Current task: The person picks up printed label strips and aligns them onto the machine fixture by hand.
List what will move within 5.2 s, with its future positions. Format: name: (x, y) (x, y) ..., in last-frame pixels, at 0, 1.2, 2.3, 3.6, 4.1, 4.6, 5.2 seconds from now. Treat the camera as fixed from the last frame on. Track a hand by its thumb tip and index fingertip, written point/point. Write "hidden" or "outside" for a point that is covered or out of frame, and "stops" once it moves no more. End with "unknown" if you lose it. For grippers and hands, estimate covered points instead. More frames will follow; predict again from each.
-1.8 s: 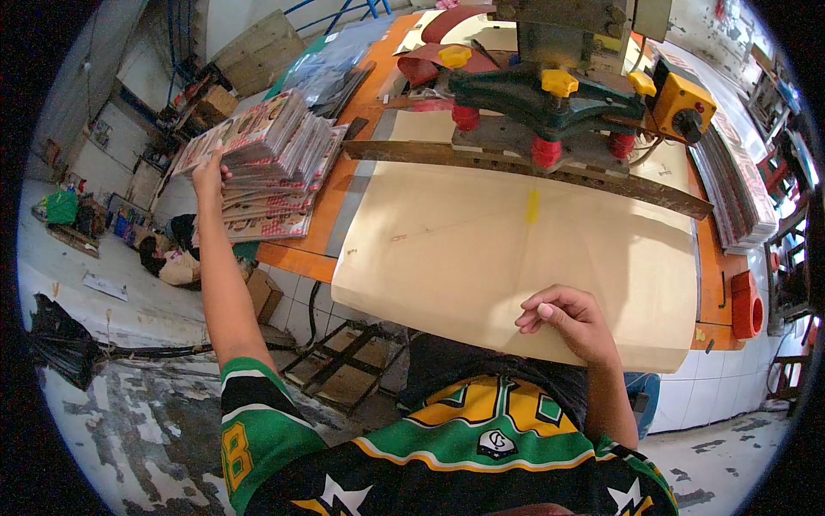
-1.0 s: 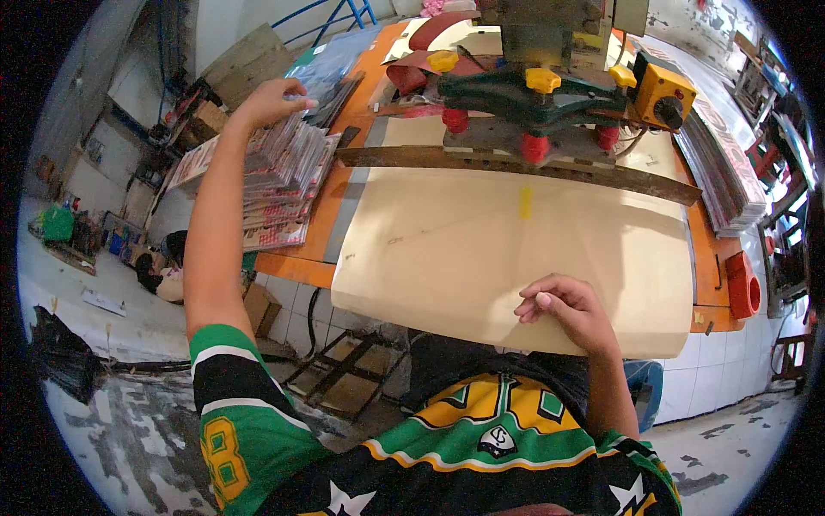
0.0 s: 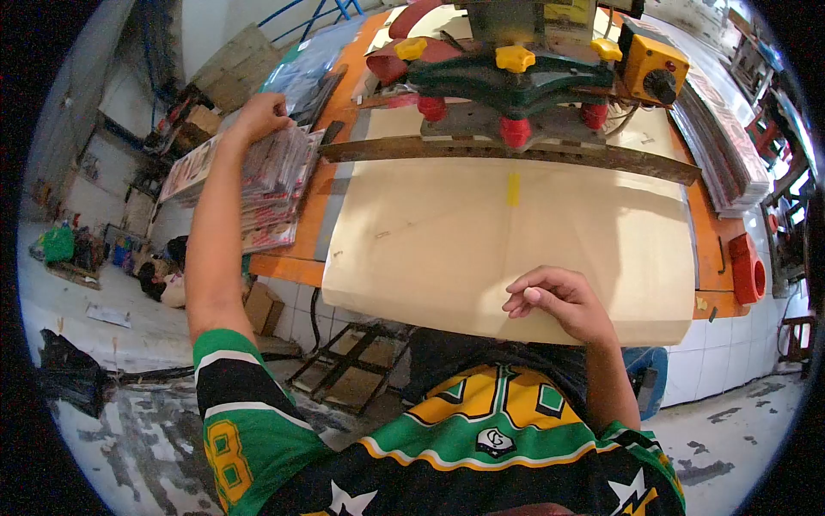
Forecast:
left hand: (288, 122)/(277, 114) (271, 114)/(270, 95) (245, 154)/(234, 128) (243, 157)/(239, 134) (245, 163)/(242, 136) (319, 202)/(319, 172) (426, 240)/(426, 214)
right hand: (530, 292)/(513, 289) (683, 278)/(671, 268) (767, 173)/(768, 179) (767, 173)/(768, 185) (773, 160)/(769, 167) (767, 157)/(765, 163) (738, 182)/(748, 169)

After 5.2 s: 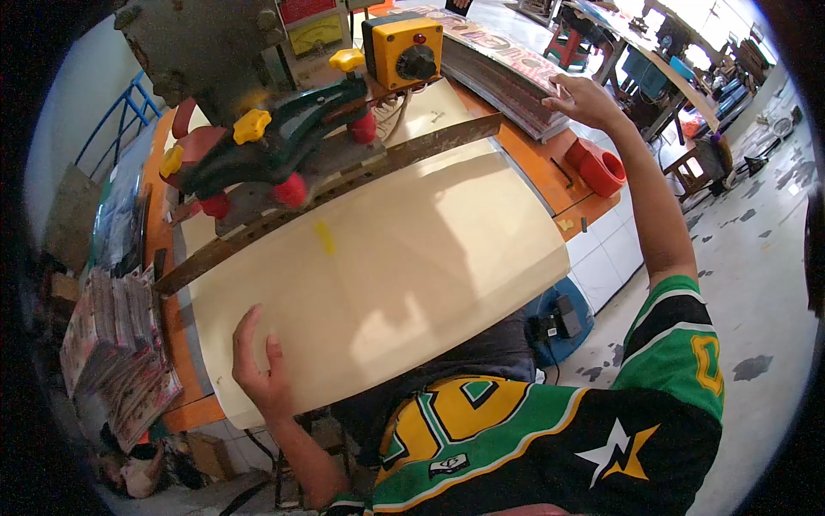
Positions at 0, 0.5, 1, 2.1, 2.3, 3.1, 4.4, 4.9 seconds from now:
pink printed label strip: (505, 53) (492, 50) (491, 49) (486, 39) (497, 23) (517, 54) (588, 210) (390, 264)
left hand: (270, 334)/(257, 310) (285, 333)/(275, 311) (282, 331)/(272, 311) (278, 332)/(269, 313) (277, 332)/(269, 315) (277, 331)/(272, 317) (321, 338)/(318, 306) (177, 375)/(198, 339)
right hand: (546, 101)/(553, 84) (550, 94)/(559, 87) (552, 92)/(557, 84) (559, 83)/(553, 72) (579, 62)/(568, 51) (599, 97)/(600, 104) (710, 197)/(698, 184) (547, 154)/(526, 155)

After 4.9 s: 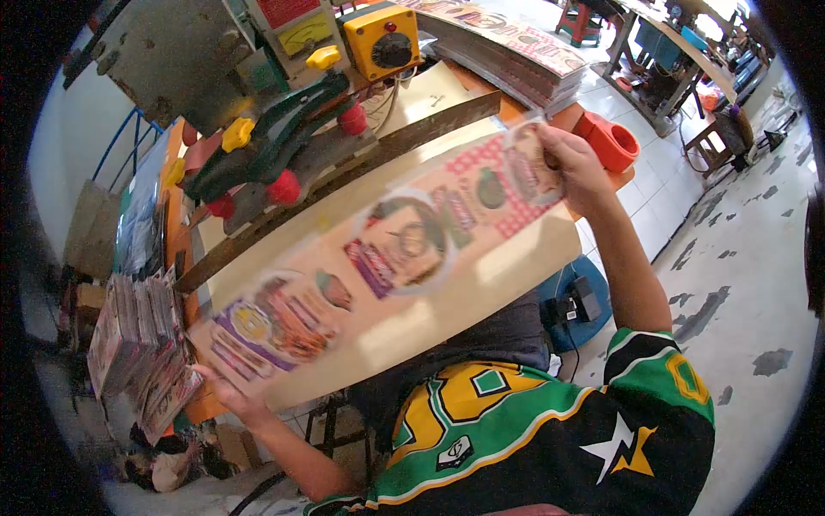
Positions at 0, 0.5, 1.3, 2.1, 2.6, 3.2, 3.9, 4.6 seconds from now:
pink printed label strip: (393, 252) (355, 258) (350, 268) (341, 273) (340, 273) (335, 272) (336, 262) (347, 233)
left hand: (195, 366)/(215, 332) (208, 344)/(209, 328) (198, 328)/(201, 317) (193, 325)/(197, 320) (197, 322)/(203, 320) (193, 322)/(203, 322) (184, 324)/(191, 325) (192, 325)/(199, 317)
right hand: (547, 130)/(526, 133) (471, 164)/(443, 151) (455, 149)/(448, 154) (458, 156)/(448, 161) (459, 153)/(446, 151) (454, 152)/(442, 159) (467, 152)/(460, 155) (506, 146)/(484, 149)

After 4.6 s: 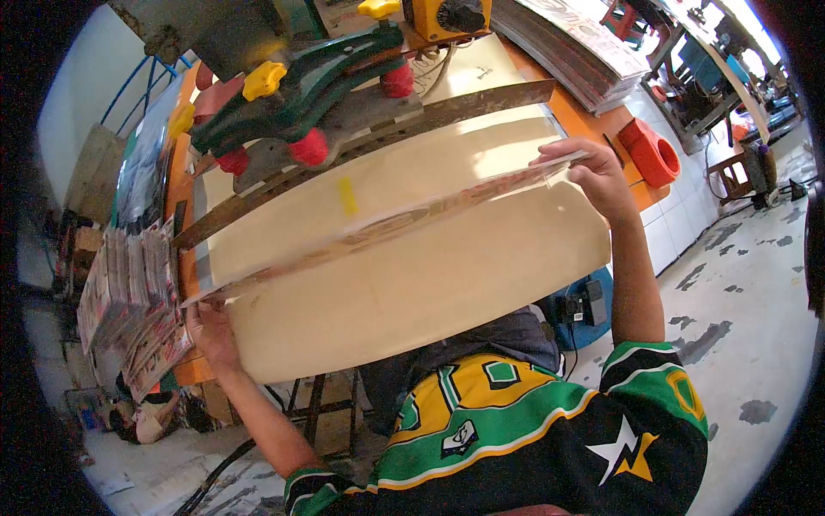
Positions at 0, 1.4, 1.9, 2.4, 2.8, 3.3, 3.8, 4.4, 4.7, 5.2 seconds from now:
pink printed label strip: (384, 227) (395, 228) (391, 220) (390, 220) (384, 221) (371, 229) (377, 226) (390, 211) stops
left hand: (194, 304)/(201, 294) (229, 281)/(229, 267) (226, 278)/(224, 267) (227, 278)/(227, 264) (230, 276)/(229, 265) stops
right hand: (576, 164)/(547, 156) (538, 160)/(536, 151) (532, 155)/(538, 153) (533, 156)/(534, 149) (530, 155)/(533, 150) (531, 153)/(533, 149) (531, 152)/(533, 147) stops

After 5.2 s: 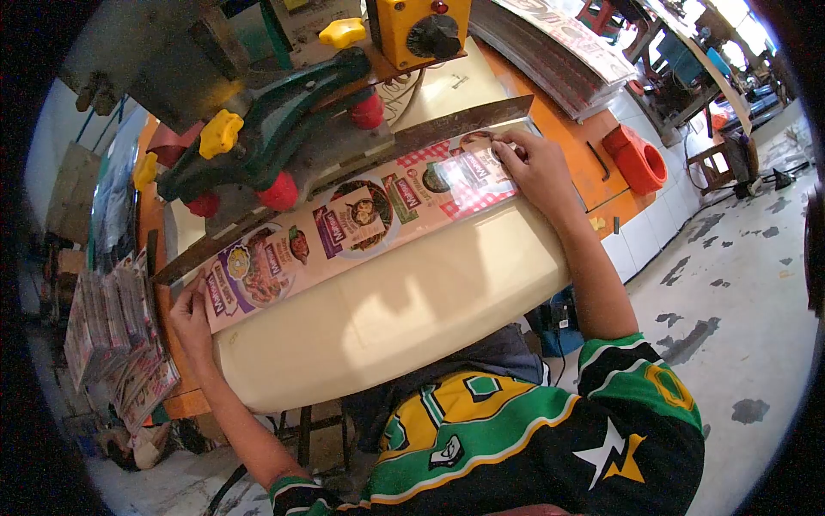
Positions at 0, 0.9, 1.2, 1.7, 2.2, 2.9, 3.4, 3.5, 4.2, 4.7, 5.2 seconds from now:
left hand: (199, 289)/(198, 276) (200, 287)/(199, 278) (210, 315)/(207, 305) stops
right hand: (499, 147)/(499, 141) (499, 149)/(500, 141) (509, 176)/(505, 160) stops

